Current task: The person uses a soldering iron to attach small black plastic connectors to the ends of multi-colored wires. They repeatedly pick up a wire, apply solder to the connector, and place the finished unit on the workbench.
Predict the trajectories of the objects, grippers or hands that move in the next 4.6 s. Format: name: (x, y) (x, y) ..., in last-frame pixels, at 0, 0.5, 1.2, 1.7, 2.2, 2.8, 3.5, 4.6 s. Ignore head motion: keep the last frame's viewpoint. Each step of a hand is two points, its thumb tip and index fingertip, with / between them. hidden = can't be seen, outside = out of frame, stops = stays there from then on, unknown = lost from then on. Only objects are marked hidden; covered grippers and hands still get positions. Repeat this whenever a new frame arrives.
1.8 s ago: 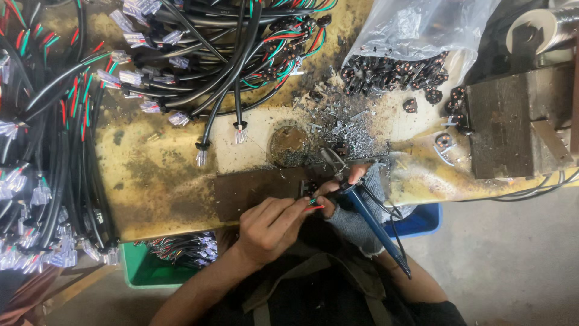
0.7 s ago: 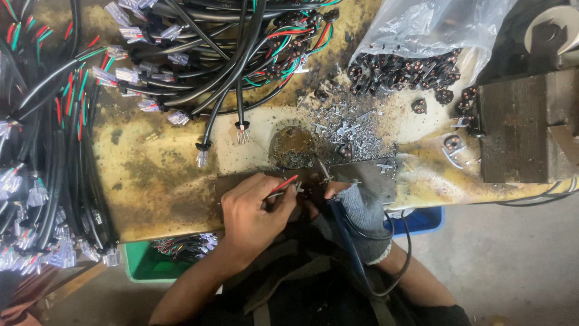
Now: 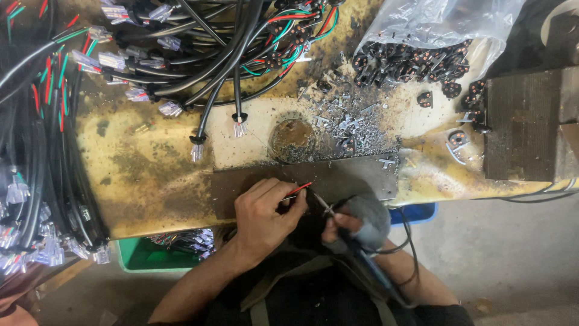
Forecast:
blue-handled soldering iron: (351, 243) (348, 243) (360, 237) (353, 246) (363, 208) (349, 204) (360, 198) (343, 204)
black cable with red and green wires: (281, 200) (283, 200) (282, 197) (282, 199) (281, 195) (279, 197) (288, 205) (260, 169)
left hand: (302, 193)/(295, 191) (304, 192)/(295, 189) (303, 191)/(295, 187) (303, 191)/(296, 190) (301, 190)/(292, 191) (304, 197)/(301, 186) (309, 195)/(309, 188) (281, 157)/(269, 164)
right hand: (330, 223)/(340, 224) (330, 215)/(335, 217) (340, 210)/(352, 207) (333, 225)/(337, 224) (331, 187)/(345, 180) (316, 187)/(337, 180) (323, 187)/(347, 174) (308, 188)/(331, 178)

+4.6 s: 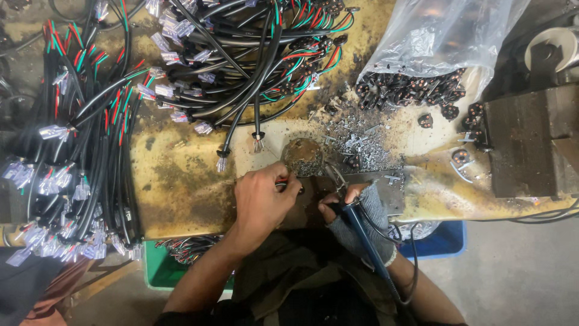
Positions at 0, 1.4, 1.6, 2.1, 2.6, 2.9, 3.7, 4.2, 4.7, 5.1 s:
blue-handled soldering iron: (356, 223) (345, 233) (359, 244) (370, 256) (372, 259) (377, 252) (381, 256) (402, 153) (391, 200) (355, 225)
black cable with red and green wires: (277, 186) (286, 217) (292, 216) (297, 214) stops
left hand: (296, 174)/(285, 181) (302, 209)/(297, 209) (308, 210)/(301, 210) (313, 210)/(304, 210) (313, 212)/(304, 209) (313, 211)/(303, 208) (310, 213)/(303, 208) (312, 211)/(303, 207) (310, 206)/(301, 206) (309, 207)/(302, 202)
right hand: (322, 207)/(343, 196) (338, 197)/(327, 211) (337, 229)/(350, 212) (343, 236)/(350, 239) (359, 230)/(362, 229) (354, 231)/(361, 226) (355, 216)/(361, 219) (407, 119)/(395, 126) (382, 181)/(379, 172) (355, 210)/(346, 191)

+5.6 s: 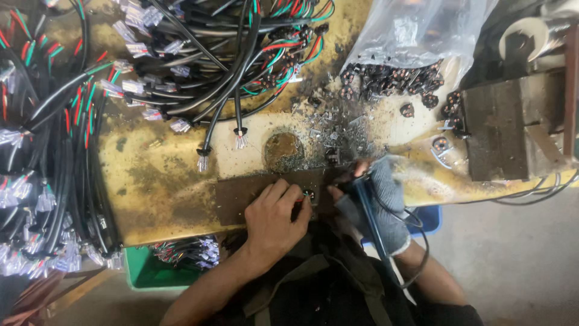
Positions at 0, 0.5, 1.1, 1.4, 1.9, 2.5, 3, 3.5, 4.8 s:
blue-handled soldering iron: (367, 205) (347, 218) (345, 208) (359, 214) (368, 211) (359, 216) (362, 216) (363, 212) (378, 238)
black cable with red and green wires: (296, 206) (289, 204) (219, 44) stops
black cable with red and green wires: hidden hidden (94, 163) (205, 159) (296, 208) (285, 218) (283, 222) (284, 223) (287, 216)
left hand: (306, 199)/(298, 199) (302, 199)/(285, 193) (99, 188)/(82, 189) (177, 180)/(187, 173) (311, 204)/(308, 190) (296, 209)/(294, 201) (301, 213)/(298, 213) (304, 219)/(301, 205) (307, 210)/(302, 204)
right hand: (329, 189)/(354, 168) (319, 199)/(340, 188) (318, 198)/(329, 189) (330, 207)/(339, 193) (318, 199)/(323, 193) (315, 202)/(337, 189) (314, 206)/(334, 193) (317, 205)/(338, 185) (347, 211)/(359, 202)

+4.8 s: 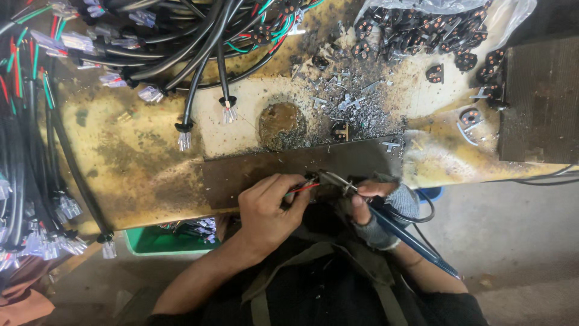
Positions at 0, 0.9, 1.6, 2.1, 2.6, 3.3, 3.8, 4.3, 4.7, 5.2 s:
blue-handled soldering iron: (385, 218) (371, 227) (372, 229) (362, 233) (389, 184) (355, 203) (359, 201) (356, 201) (357, 199) (330, 205)
black cable with red and green wires: (286, 195) (287, 196) (294, 193) (294, 192) (293, 190) (295, 194) (285, 196) (282, 198) (261, 175) (277, 191)
left hand: (307, 188)/(302, 182) (308, 186)/(303, 179) (311, 188)/(303, 178) (311, 187)/(303, 177) (310, 185)/(302, 176) (314, 183)/(302, 180) (305, 185)/(303, 181) (303, 186)/(304, 178) (279, 164)/(270, 167) (294, 183)/(289, 177)
right hand: (352, 188)/(365, 179) (346, 201)/(351, 202) (350, 203)/(357, 204) (344, 200)/(345, 200) (375, 146)/(365, 149) (332, 181)/(346, 185) (329, 181)/(349, 173) (318, 179)/(342, 169) (320, 184)/(350, 169) (315, 201)/(320, 184)

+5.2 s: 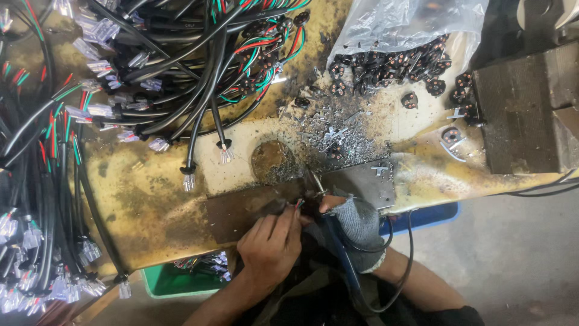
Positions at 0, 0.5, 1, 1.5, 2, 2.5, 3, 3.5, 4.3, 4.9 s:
blue-handled soldering iron: (335, 232) (338, 233) (361, 260) (371, 256) (369, 257) (375, 259) (390, 250) (385, 256) (354, 244) (406, 112)
black cable with red and green wires: (280, 222) (275, 225) (288, 221) (293, 220) (297, 217) (297, 219) (298, 219) (299, 218) (299, 217) (297, 212)
clear plastic bag of connectors: (407, 30) (407, 30) (407, 30) (407, 30) (407, 30) (407, 30) (407, 30) (407, 30) (407, 30) (420, 13)
left hand: (296, 213)/(291, 207) (294, 215)/(289, 213) (305, 215)/(298, 214) (306, 213)/(298, 214) (306, 211)/(297, 213) (307, 212)/(298, 212) (307, 214)/(298, 211) (307, 213)/(298, 211) (306, 215)/(297, 212) (307, 207)/(297, 207)
right hand: (319, 229)/(322, 211) (327, 203)/(325, 205) (337, 239)/(344, 231) (347, 235)/(354, 239) (347, 233)/(351, 237) (361, 225)/(360, 232) (363, 226)/(366, 233) (363, 232)/(361, 240) (345, 240)/(357, 229) (392, 70)/(414, 60)

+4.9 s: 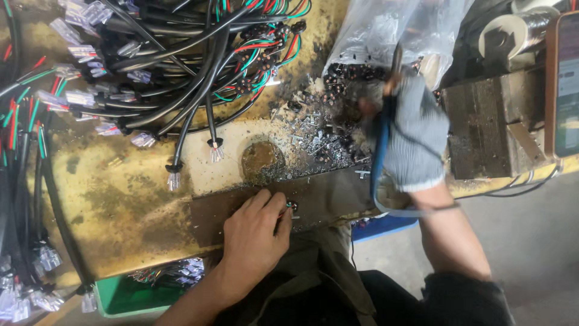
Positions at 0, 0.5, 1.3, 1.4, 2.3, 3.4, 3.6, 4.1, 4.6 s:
blue-handled soldering iron: (385, 122) (360, 191) (352, 224) (351, 228) (364, 223) (343, 221) (344, 230) (357, 223) (360, 218)
black cable with red and green wires: (280, 216) (283, 217) (283, 219) (284, 219) (286, 221) (208, 104) stops
black cable with red and green wires: (60, 217) (60, 217) (60, 217) (60, 217) (60, 217) (45, 194) (43, 190) (283, 233) (285, 235)
small round black connector: (291, 206) (293, 207) (295, 205) (294, 206) (296, 207) (300, 108) (300, 89) stops
left hand: (290, 211)/(281, 211) (290, 215)/(284, 210) (291, 214)/(284, 209) (291, 214)/(283, 209) (291, 213)/(283, 214) (143, 178)/(99, 161) (33, 229)/(18, 226) (295, 234)/(292, 241) (308, 224)/(299, 225)
right hand: (374, 83)/(392, 76) (349, 141)/(360, 134) (344, 207)/(330, 191) (348, 212)/(331, 195) (323, 199)/(344, 189) (304, 221)/(333, 192) (320, 220)/(329, 200) (317, 210)/(324, 199) (316, 211)/(341, 193)

